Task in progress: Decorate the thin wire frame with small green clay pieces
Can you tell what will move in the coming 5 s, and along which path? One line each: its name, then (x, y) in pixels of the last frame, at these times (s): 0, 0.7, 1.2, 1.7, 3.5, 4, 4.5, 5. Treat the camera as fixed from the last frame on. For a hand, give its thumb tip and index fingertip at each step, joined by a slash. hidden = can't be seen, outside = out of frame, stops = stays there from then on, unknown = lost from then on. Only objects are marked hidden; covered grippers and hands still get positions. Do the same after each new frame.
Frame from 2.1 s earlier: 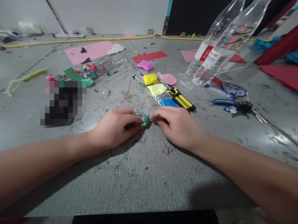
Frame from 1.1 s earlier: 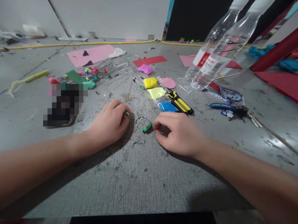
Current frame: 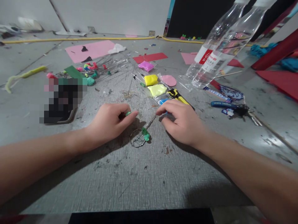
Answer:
racket-shaped wire frame with green clay: (144, 134) (137, 150) (129, 136) (127, 136) (124, 135) (125, 136) (125, 136) (126, 138)
small green clay piece: (128, 113) (133, 114) (128, 110) hidden (119, 114) stops
left hand: (136, 113)/(122, 124) (136, 118)/(141, 114) (133, 112)/(136, 111) (129, 98)/(133, 100) (90, 74)/(85, 79) (98, 81)/(101, 81) (126, 91)/(124, 94) (76, 111)/(58, 100)
right hand: (163, 119)/(156, 119) (150, 129)/(150, 131) (149, 132)/(149, 132) (149, 131)/(148, 133) (147, 133)/(147, 134) (148, 133)/(148, 135) (148, 133)/(148, 135) (148, 135)/(150, 137)

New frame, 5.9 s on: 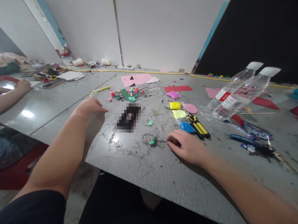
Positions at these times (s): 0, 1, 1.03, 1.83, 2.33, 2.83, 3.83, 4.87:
thin straight wire: hidden hidden hidden hidden hidden hidden (143, 106) (141, 95)
right hand: (169, 143)/(171, 145) (169, 142)/(171, 145) (169, 142)/(171, 145) (159, 114)/(157, 116) (150, 102)/(149, 105) (150, 103)/(151, 107) (144, 98)/(146, 98) (183, 124)/(190, 118)

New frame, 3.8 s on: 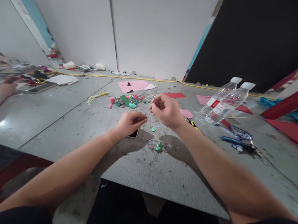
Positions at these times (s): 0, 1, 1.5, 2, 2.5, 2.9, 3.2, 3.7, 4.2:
yellow and black pliers: (193, 126) (191, 126) (191, 125) (203, 118) (208, 110) (206, 111) (206, 114) (211, 112) (202, 116)
thin straight wire: (149, 113) (146, 102) (143, 106) (146, 105) (150, 101) (148, 103) (147, 104) (146, 100) (147, 101)
left hand: (147, 121)/(146, 122) (146, 120)/(147, 116) (146, 120)/(144, 116) (146, 119)/(144, 113) (148, 123)/(147, 119) (148, 124)/(147, 119) (148, 123)/(146, 119) stops
right hand: (152, 107)/(153, 107) (182, 129)/(187, 123) (188, 130)/(188, 125) (198, 122)/(198, 121) (194, 114)/(194, 117) (191, 118)/(198, 119) (192, 116)/(200, 121) (199, 112)/(194, 118) (191, 117)/(196, 119)

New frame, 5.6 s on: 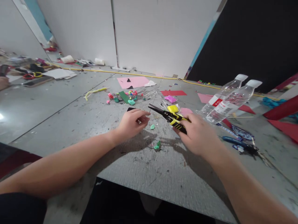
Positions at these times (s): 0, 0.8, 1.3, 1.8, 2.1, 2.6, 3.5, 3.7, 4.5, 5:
thin straight wire: (152, 104) (153, 107) (152, 106) (153, 102) (148, 114) (145, 109) (142, 107) stops
left hand: (147, 119)/(150, 117) (149, 119)/(151, 119) (147, 119)/(150, 118) (146, 120)/(148, 122) (146, 119)/(146, 123) (144, 117)/(145, 116) (142, 112)/(142, 112) (141, 112)/(142, 112) (142, 113)/(143, 114) (140, 111)/(141, 112)
right hand: (175, 128)/(178, 129) (179, 128)/(178, 123) (179, 129)/(175, 116) (179, 128)/(175, 117) (177, 128)/(173, 119) (175, 123)/(181, 124) (161, 109)/(162, 113) (152, 111)/(154, 109) (149, 112)/(152, 111) (151, 120)/(142, 107)

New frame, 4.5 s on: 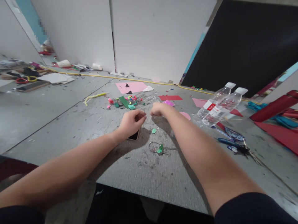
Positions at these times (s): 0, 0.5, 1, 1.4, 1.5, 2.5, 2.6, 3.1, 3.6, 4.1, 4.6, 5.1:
thin straight wire: (145, 112) (143, 112) (142, 112) (142, 111) (142, 111) (143, 111) (143, 111) (144, 111) (144, 116) (146, 116) (148, 117) (148, 117)
left hand: (145, 117)/(146, 118) (143, 115)/(143, 116) (142, 115)/(143, 116) (143, 114)/(143, 115) (143, 114)/(142, 115) (143, 114)/(143, 114) (143, 114)/(143, 114) (145, 115)/(145, 116) (145, 116)/(145, 117) (147, 118)/(145, 120) (148, 121)/(145, 123) (149, 123)/(145, 124)
right hand: (149, 116)/(152, 115) (152, 123)/(142, 111) (152, 125)/(139, 111) (152, 125)/(140, 110) (152, 125)/(140, 109) (149, 115)/(143, 104) (148, 116)/(144, 103) (144, 119)/(143, 121) (143, 120)/(142, 123) (147, 111)/(149, 112) (148, 114)/(150, 115) (149, 113)/(148, 111)

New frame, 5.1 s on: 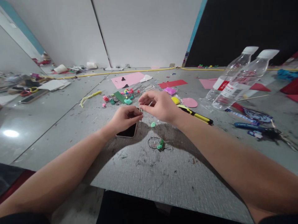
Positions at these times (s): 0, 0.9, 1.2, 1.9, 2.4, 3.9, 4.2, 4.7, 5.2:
thin straight wire: (141, 111) (141, 109) (131, 104) hidden hidden hidden hidden hidden hidden
left hand: (143, 118)/(139, 119) (142, 116)/(141, 114) (133, 105)/(130, 105) (119, 111)/(116, 112) (126, 116)/(120, 122) (131, 126)/(125, 118) (131, 121)/(125, 119) (128, 128)/(124, 120) (128, 116)/(125, 108)
right hand: (141, 106)/(139, 104) (141, 106)/(142, 104) (144, 109)/(140, 104) (148, 126)/(146, 123) (144, 131)/(141, 129) (145, 129)/(146, 127) (145, 130)/(145, 127) (145, 130)/(139, 124) (145, 130)/(139, 124)

